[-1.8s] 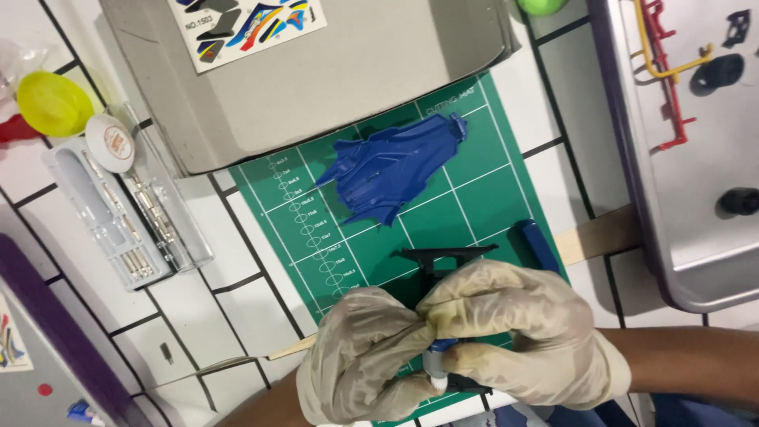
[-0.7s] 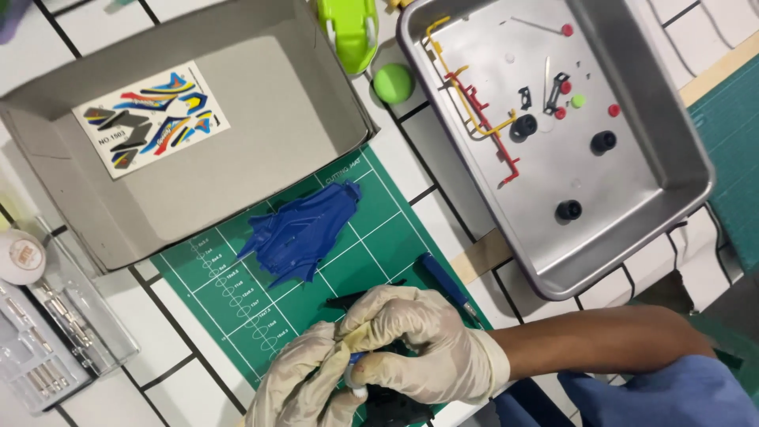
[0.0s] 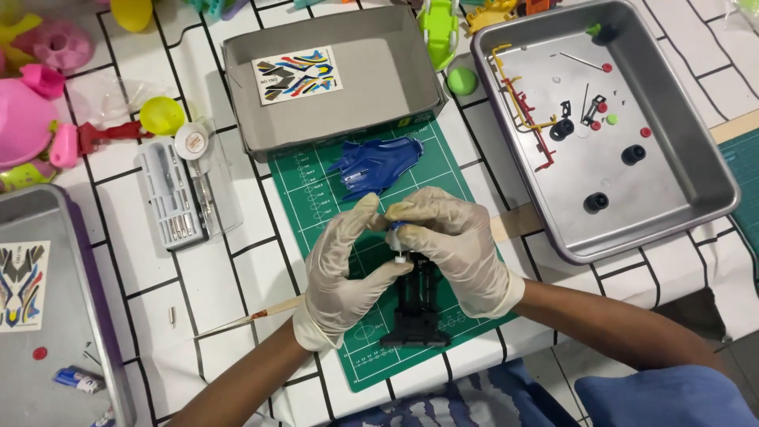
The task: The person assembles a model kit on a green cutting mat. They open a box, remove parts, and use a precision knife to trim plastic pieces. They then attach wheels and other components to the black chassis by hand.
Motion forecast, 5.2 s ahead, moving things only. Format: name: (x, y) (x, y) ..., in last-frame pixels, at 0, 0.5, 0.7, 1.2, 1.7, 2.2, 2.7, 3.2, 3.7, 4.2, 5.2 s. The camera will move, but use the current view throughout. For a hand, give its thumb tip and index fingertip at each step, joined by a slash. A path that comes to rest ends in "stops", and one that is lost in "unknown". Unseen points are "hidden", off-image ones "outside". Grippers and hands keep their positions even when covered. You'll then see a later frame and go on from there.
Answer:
small silver motor with blue cap and white gear: (397, 238) (400, 238) (403, 234) (407, 229) (462, 237) (477, 280) (431, 304) (426, 290) (425, 295) (398, 305) (531, 273)
left hand: (410, 259)/(370, 204) (408, 263)/(390, 223) (412, 260)/(393, 220) (409, 259)/(393, 219) (432, 280)/(396, 217) (439, 289)/(415, 235) (433, 311)/(417, 278) (417, 313)/(401, 278) (399, 327)/(388, 290) (385, 320)/(395, 316) (426, 306)/(408, 202)
right hand: (398, 233)/(394, 221) (398, 237)/(394, 209) (401, 237)/(399, 205) (404, 232)/(399, 216) (451, 249)/(457, 213) (478, 290)/(478, 262) (443, 318)/(449, 285) (444, 292)/(443, 272) (440, 303)/(443, 283) (541, 296)/(561, 273) (529, 282)/(538, 271)

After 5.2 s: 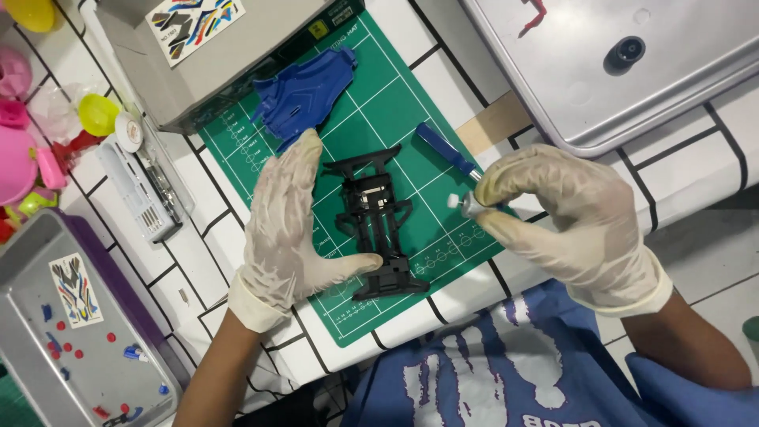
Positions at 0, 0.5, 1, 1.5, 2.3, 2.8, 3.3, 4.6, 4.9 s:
small silver motor with blue cap and white gear: (474, 205) (300, 196) (287, 183) (285, 190) (283, 201) (251, 208) hidden (327, 188) (311, 180)
black model car chassis: (376, 225) (376, 225) (376, 225) (376, 225) (376, 225) (376, 225) (376, 225) (368, 223) (350, 221)
left hand: (384, 259)/(317, 146) (373, 250)/(330, 182) (366, 240)/(335, 191) (369, 238)/(337, 191) (365, 241)/(331, 181) (370, 240)/(336, 187) (384, 247)/(333, 182) (356, 290)/(326, 254) (385, 275)/(313, 249)
right hand: (476, 217)/(482, 201) (351, 206)/(345, 197) (359, 208)/(354, 196) (353, 205)/(355, 194) (368, 208)/(356, 198) (360, 213)/(349, 201) (391, 205)/(353, 196) (413, 304)/(395, 282) (442, 288)/(429, 259)

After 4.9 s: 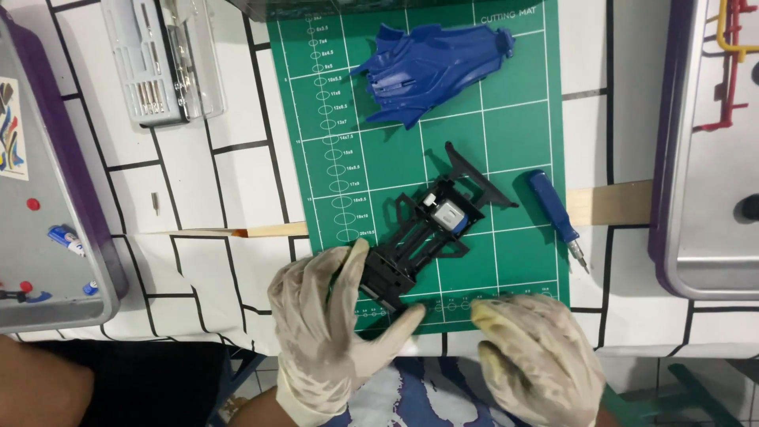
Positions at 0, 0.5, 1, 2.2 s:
small silver motor with blue cap and white gear: (448, 216) (421, 217) (437, 211) (389, 293)
black model car chassis: (421, 240) (391, 235) (398, 225) (387, 329)
left hand: (421, 302)/(359, 244) (378, 296)/(324, 220) (387, 298)/(331, 218) outside/(276, 416)
right hand: (476, 344)/(479, 311) (501, 319)/(501, 293) (505, 320)/(503, 304) outside/(476, 415)

